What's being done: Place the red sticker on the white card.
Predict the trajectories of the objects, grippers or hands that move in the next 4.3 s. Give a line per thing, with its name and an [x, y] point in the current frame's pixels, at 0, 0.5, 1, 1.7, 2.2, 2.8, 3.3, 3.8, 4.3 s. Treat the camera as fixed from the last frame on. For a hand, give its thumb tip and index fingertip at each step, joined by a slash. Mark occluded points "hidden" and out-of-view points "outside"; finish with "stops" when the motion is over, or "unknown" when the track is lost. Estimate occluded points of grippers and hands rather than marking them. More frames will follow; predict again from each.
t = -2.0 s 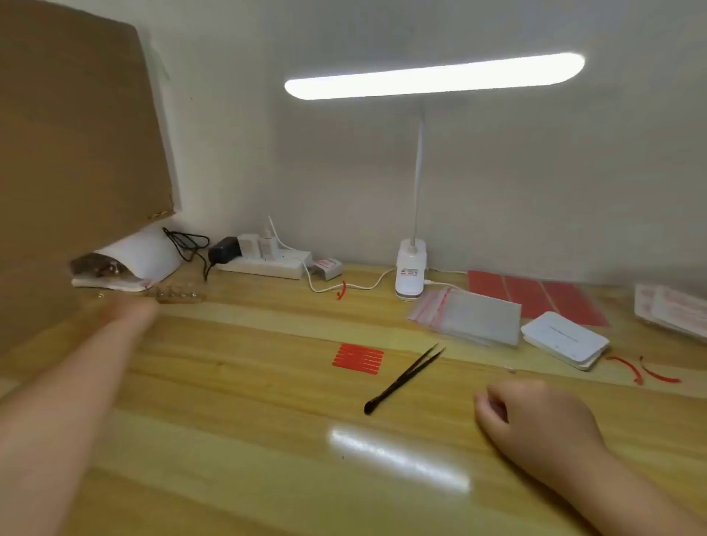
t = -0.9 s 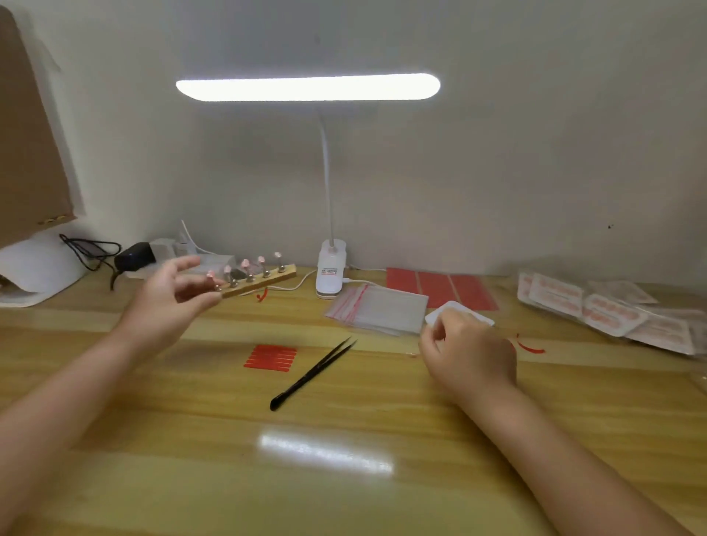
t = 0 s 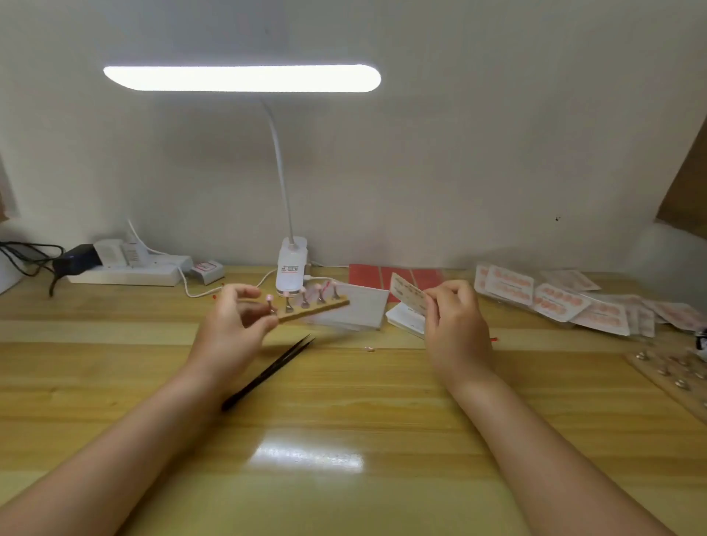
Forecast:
wooden nail display stand: [306, 308] [221, 319] [206, 328] [206, 328] [206, 328] [206, 328] [214, 319] [194, 333] [194, 333]
white Handmade Nail card: [411, 294] [370, 291] [350, 294] [337, 323] [351, 332] [358, 384] stops
clear sheet of red sticker strips: [224, 359] [224, 359] [224, 359] [224, 359] [224, 359] [224, 359] [231, 366] [199, 358] [304, 353]
left hand: [275, 316]/[261, 296] [190, 318]/[176, 298] [280, 286]/[287, 300] [321, 291]/[311, 267] [299, 301]/[300, 284] [229, 336]/[210, 333] [247, 352]/[225, 313] [223, 347]/[208, 323] [328, 354]/[323, 314]
right hand: [434, 299]/[429, 297] [393, 318]/[392, 294] [369, 322]/[377, 298] [365, 294]/[350, 293] [370, 308]/[375, 296] [369, 363]/[368, 346] [369, 363]/[366, 347] [371, 358]/[368, 345] [318, 319]/[318, 293]

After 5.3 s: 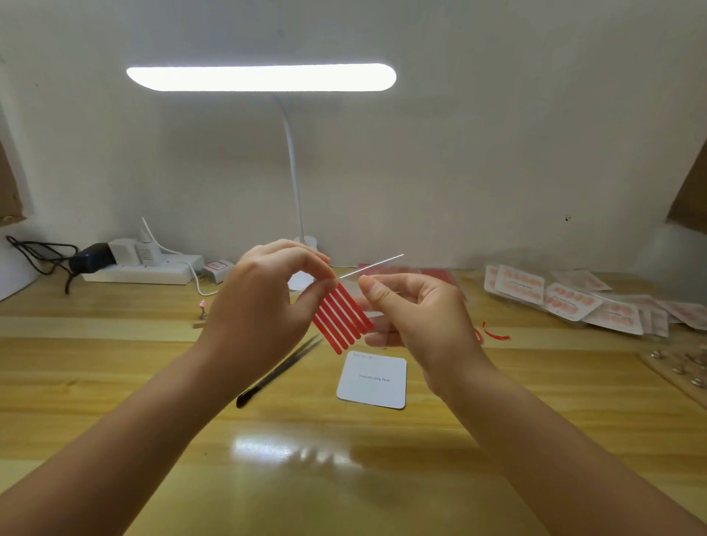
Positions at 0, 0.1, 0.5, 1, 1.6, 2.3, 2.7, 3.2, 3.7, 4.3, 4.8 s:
white Handmade Nail card: [372, 379] [372, 379] [372, 379] [372, 379] [372, 379] [371, 379] [370, 364] [368, 317] [365, 303] [363, 313] [357, 320]
clear sheet of red sticker strips: [342, 318] [339, 316] [340, 318] [279, 293] [206, 397] stops
red sticker strip: hidden hidden [328, 229] [280, 159] [189, 267] [307, 290] [362, 324] [344, 277] [338, 256] [367, 285] [353, 272]
left hand: [334, 282]/[332, 278] [330, 278]/[331, 275] [295, 227]/[300, 211] [297, 282]/[267, 163] [216, 371]/[190, 260] [289, 293]/[290, 276] [341, 318]/[337, 313] [312, 271]/[310, 273] [304, 244]/[300, 248] [343, 263]/[334, 274] [324, 252]/[315, 261]
right hand: [363, 277]/[363, 281] [363, 277]/[363, 283] [367, 283]/[368, 286] [361, 284]/[359, 270] [376, 311]/[374, 313] [365, 399]/[387, 355] [363, 400]/[393, 334] [383, 327]/[405, 292] [379, 314]/[406, 268] [372, 314]/[393, 276] [387, 302]/[387, 274]

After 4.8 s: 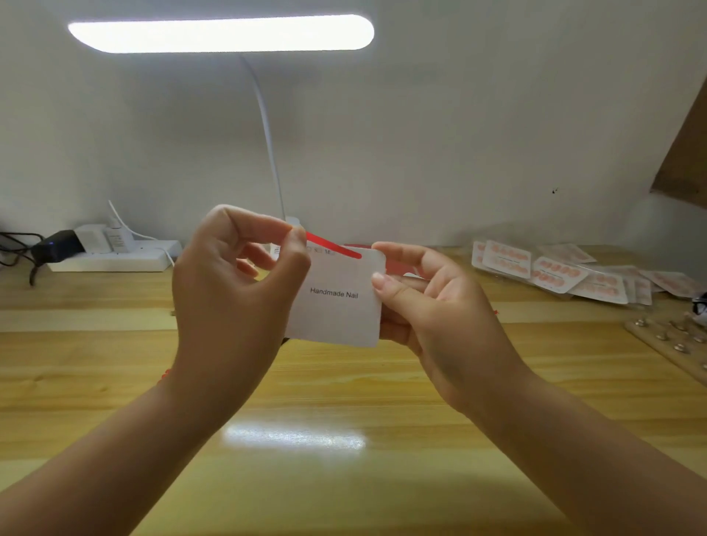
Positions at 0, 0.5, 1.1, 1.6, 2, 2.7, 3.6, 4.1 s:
red sticker strip: [333, 245] [329, 246] [339, 260] [345, 259] [350, 274] [347, 273] stops
left hand: [299, 224]/[289, 234] [301, 227]/[292, 231] [314, 239]/[303, 242] [311, 243]/[303, 247] [324, 256]/[314, 262] [326, 256]/[313, 259] [319, 252]/[308, 261] [316, 250]/[307, 261]
right hand: [371, 278]/[370, 249] [371, 281]/[361, 261] [370, 274]/[367, 264] [373, 275]/[371, 266] [376, 270]/[367, 261] [367, 285]/[368, 262] [376, 271]/[380, 247] [372, 273]/[375, 247]

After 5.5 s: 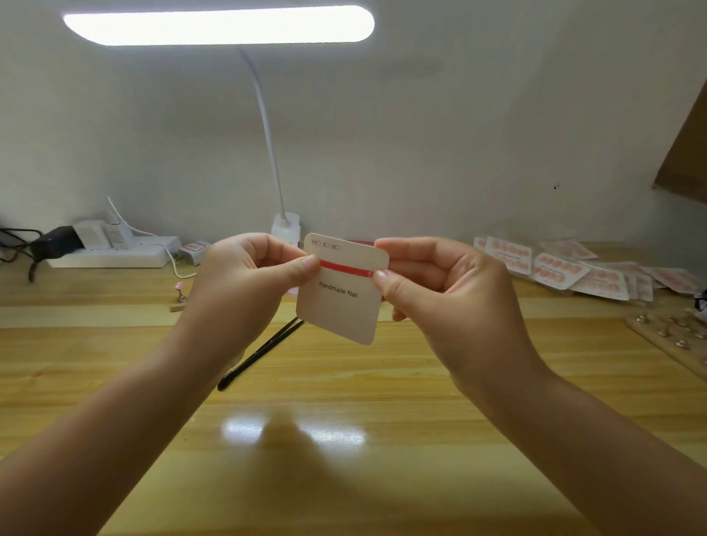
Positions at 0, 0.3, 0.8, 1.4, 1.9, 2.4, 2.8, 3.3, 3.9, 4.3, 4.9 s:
white Handmade Nail card: [341, 288] [346, 288] [356, 282] [347, 285] [349, 311] [336, 291] [342, 301] [339, 312] [339, 319] [341, 314] [337, 313]
red sticker strip: [346, 269] [353, 267] [359, 261] [354, 263] [354, 286] [348, 269] [343, 277] [334, 289] [324, 302] [324, 300] [337, 294]
left hand: [314, 256]/[310, 264] [323, 260]/[299, 274] [312, 244]/[336, 260] [317, 246]/[332, 255] [366, 278]/[351, 272] [318, 256]/[343, 252] [339, 271]/[335, 239] [353, 277]/[354, 263] [354, 279]/[360, 274] [358, 285]/[359, 264] [350, 279]/[357, 258]
right hand: [372, 272]/[374, 244] [379, 270]/[378, 238] [394, 265]/[392, 235] [387, 262]/[379, 263] [364, 287]/[366, 276] [378, 278]/[362, 260] [361, 295]/[360, 297] [359, 300]/[350, 300] [356, 304]/[342, 302] [359, 303]/[347, 298] [362, 304]/[347, 298]

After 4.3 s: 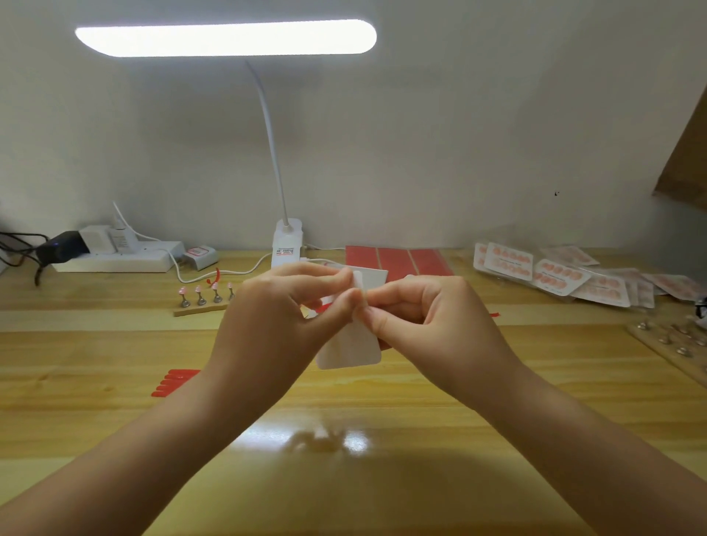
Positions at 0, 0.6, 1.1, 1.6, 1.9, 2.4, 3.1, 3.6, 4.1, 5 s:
red sticker strip: [326, 306] [339, 300] [350, 295] [329, 307] [316, 314] hidden hidden [323, 316] [338, 299] hidden
left hand: [359, 292]/[361, 271] [352, 286]/[359, 265] [354, 291]/[359, 272] [362, 291]/[350, 274] [354, 286]/[350, 284] [358, 293]/[350, 275] [363, 293]/[346, 283] [352, 289]/[354, 288] [359, 294]/[351, 294] [355, 293]/[349, 292]

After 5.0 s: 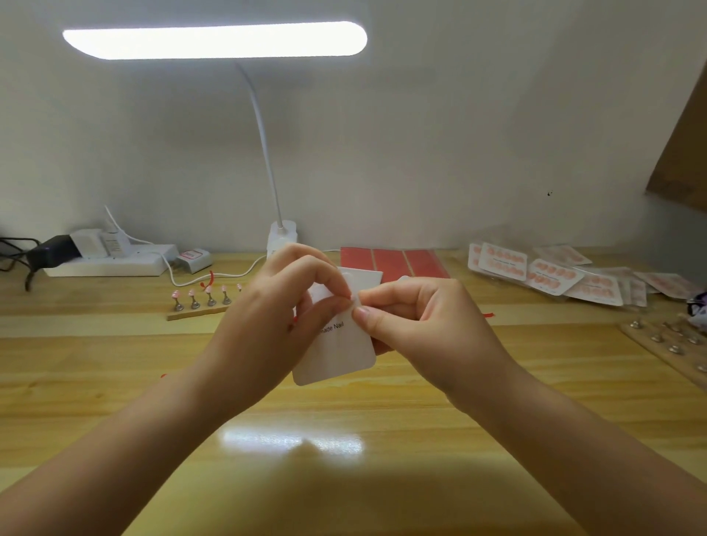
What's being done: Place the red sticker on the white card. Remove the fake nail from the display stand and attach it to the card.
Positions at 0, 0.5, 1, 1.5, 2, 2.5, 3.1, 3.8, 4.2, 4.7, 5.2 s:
wooden nail display stand: [209, 309] [209, 309] [209, 309] [209, 309] [209, 309] [209, 309] [209, 309] [209, 309] [209, 309] [210, 310] [301, 294]
white Handmade Nail card: [333, 330] [336, 330] [335, 329] [333, 329] [345, 326] [348, 354] [355, 353] [361, 366] [351, 354] [346, 387] [350, 389]
red sticker strip: hidden hidden hidden hidden [279, 250] [366, 286] [476, 284] [472, 330] stops
left hand: [348, 295]/[341, 294] [348, 299]/[353, 290] [347, 299]/[346, 290] [350, 297]/[347, 296] [271, 237]/[268, 242] [349, 285]/[336, 277] [456, 286]/[458, 271] [439, 252]/[443, 239] [180, 289]/[162, 251] [191, 323]/[168, 276] [268, 299]/[261, 246]
right hand: [356, 313]/[346, 305] [357, 305]/[346, 304] [354, 303]/[346, 307] [354, 307]/[347, 306] [374, 316]/[369, 313] [375, 345]/[371, 342] [402, 349]/[407, 358] [390, 346]/[394, 359] [381, 347]/[373, 318] [389, 357]/[373, 337] [352, 395]/[360, 352]

